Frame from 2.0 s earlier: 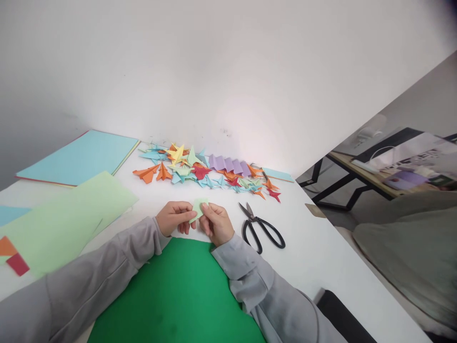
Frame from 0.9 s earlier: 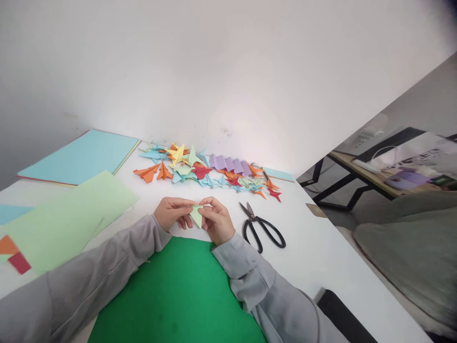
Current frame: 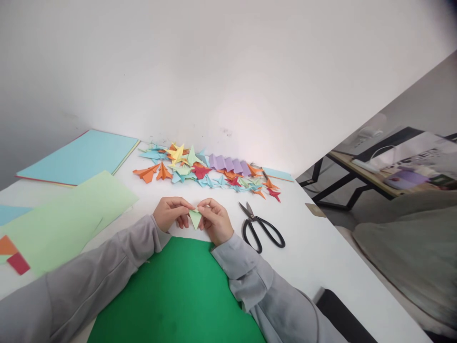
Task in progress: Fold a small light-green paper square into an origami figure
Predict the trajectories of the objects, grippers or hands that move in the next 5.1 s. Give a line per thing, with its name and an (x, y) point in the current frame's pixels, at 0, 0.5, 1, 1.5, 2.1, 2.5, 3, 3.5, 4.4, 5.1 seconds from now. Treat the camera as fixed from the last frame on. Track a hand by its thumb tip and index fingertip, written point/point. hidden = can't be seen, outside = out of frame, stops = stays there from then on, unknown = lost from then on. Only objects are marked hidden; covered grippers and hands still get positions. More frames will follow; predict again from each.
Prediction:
small light-green origami paper: (195, 217) (193, 216) (190, 217) (191, 212) (197, 210) (197, 208) (198, 208) (193, 208) stops
left hand: (193, 209)/(194, 210) (199, 212)/(194, 207) (196, 206)/(191, 211) (195, 201)/(191, 207) (195, 207)/(197, 204) (195, 207)/(197, 200) (194, 203)/(195, 201) (192, 198)/(190, 206) (194, 212)/(195, 205) (195, 203)/(191, 200)
right hand: (199, 207)/(200, 208) (197, 206)/(197, 208) (194, 208)/(198, 215) (196, 208)/(197, 207) (201, 203)/(199, 213) (201, 203)/(201, 201) (203, 202)/(200, 201) (196, 208)/(199, 206) (201, 203)/(200, 206) (198, 205)/(201, 197)

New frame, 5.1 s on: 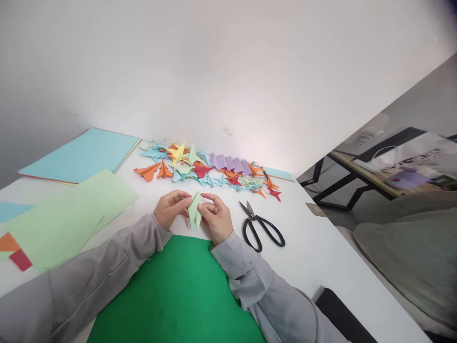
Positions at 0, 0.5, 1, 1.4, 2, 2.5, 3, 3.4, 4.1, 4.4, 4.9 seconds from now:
small light-green origami paper: (195, 210) (194, 210) (194, 217) (195, 215) (196, 218) (196, 217) (191, 222) (192, 225) (193, 216) (191, 209) (191, 207)
left hand: (195, 202)/(192, 199) (198, 208)/(192, 203) (200, 211)/(194, 210) (201, 214)/(195, 220) (201, 217)/(191, 225) (201, 217)/(191, 224) (200, 212)/(194, 214) (199, 213)/(186, 215) (195, 198)/(189, 212) (196, 202)/(190, 213) (200, 209)/(191, 212)
right hand: (198, 204)/(201, 196) (195, 206)/(199, 213) (197, 206)/(197, 208) (197, 206)/(200, 210) (196, 207)/(202, 216) (196, 206)/(204, 219) (189, 215)/(205, 227) (186, 220)/(203, 230) (190, 212)/(202, 225) (195, 206)/(199, 223) (191, 212)/(197, 224)

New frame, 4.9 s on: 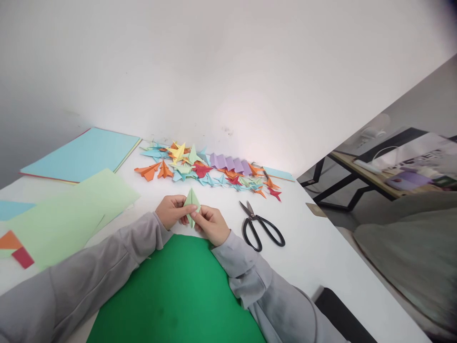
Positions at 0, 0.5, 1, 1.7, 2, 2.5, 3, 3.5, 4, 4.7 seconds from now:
left hand: (200, 208)/(192, 211) (196, 204)/(188, 209) (189, 193)/(182, 200) (184, 188)/(179, 203) (183, 190)/(178, 204) (182, 185)/(185, 199) (192, 196)/(184, 211) (184, 187)/(187, 202) (178, 180)/(186, 198) (188, 191)/(187, 199)
right hand: (191, 211)/(197, 224) (185, 216)/(186, 226) (186, 215)/(192, 233) (185, 218)/(193, 233) (185, 220)/(196, 233) (187, 218)/(193, 233) stops

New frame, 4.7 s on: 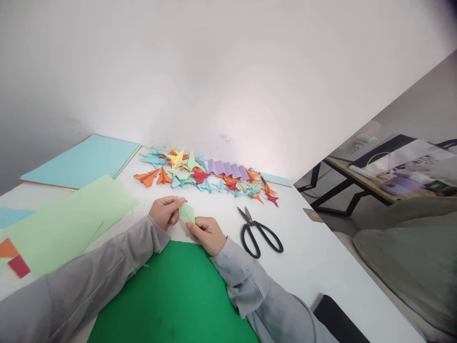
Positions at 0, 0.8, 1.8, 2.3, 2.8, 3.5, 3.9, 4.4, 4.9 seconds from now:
left hand: (187, 197)/(185, 205) (192, 208)/(187, 211) (188, 199)/(176, 211) (191, 205)/(187, 211) (191, 207)/(189, 208) (192, 211)/(191, 205) (192, 211)/(191, 208) (193, 211)/(192, 205) (196, 217)/(193, 207)
right hand: (187, 223)/(194, 239) (187, 219)/(191, 237) (198, 213)/(195, 221) (200, 219)/(191, 215) (199, 219)/(192, 215) (199, 220)/(190, 217) (195, 218)/(191, 216) (196, 215)/(193, 216) (197, 212)/(198, 213)

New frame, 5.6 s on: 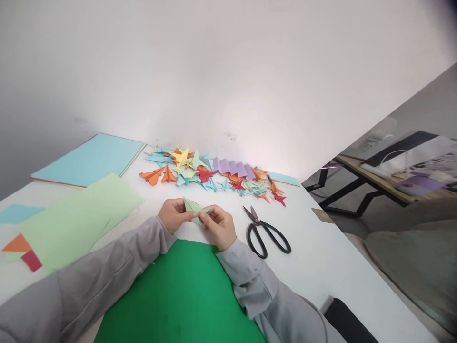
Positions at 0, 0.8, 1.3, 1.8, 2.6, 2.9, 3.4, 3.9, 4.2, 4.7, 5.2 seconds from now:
small light-green origami paper: (194, 212) (194, 213) (195, 214) (196, 213) (194, 213) (194, 213) (195, 215) (197, 219) (197, 219) (196, 221) (197, 215)
left hand: (202, 215)/(198, 210) (201, 214)/(197, 211) (202, 216)/(198, 207) (201, 211)/(197, 210) (203, 217)/(197, 208) (202, 216)/(196, 208) (203, 217)/(197, 208) (205, 224)/(200, 217) (204, 224)/(200, 215) (203, 226)/(199, 217) (204, 219)/(197, 211)
right hand: (200, 212)/(202, 215) (200, 211)/(204, 219) (200, 211)/(204, 222) (201, 211)/(204, 220) (199, 212)/(203, 219) (200, 212)/(203, 220) (199, 211)/(201, 226) (198, 213)/(202, 230) (198, 215)/(203, 231) (197, 215)/(203, 233) (197, 214)/(199, 227)

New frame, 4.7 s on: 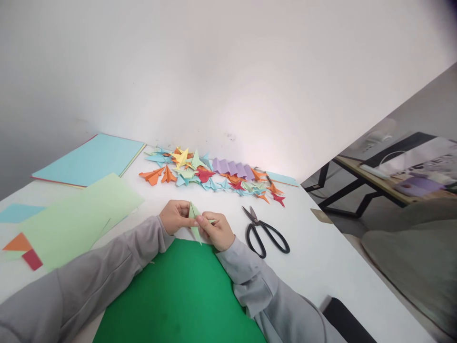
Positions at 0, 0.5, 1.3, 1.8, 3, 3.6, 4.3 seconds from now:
small light-green origami paper: (196, 221) (197, 215) (202, 213) (201, 216) (207, 215) (206, 216) (202, 219)
left hand: (203, 226)/(198, 216) (203, 219)/(197, 210) (202, 212)/(197, 210) (199, 209)/(199, 208) (202, 215)/(205, 210) (203, 211)/(197, 214) (200, 206)/(190, 207)
right hand: (197, 215)/(202, 233) (197, 214)/(198, 227) (199, 212)/(202, 225) (201, 209)/(201, 216) (205, 208)/(205, 215) (200, 212)/(201, 219) (195, 218)/(198, 223)

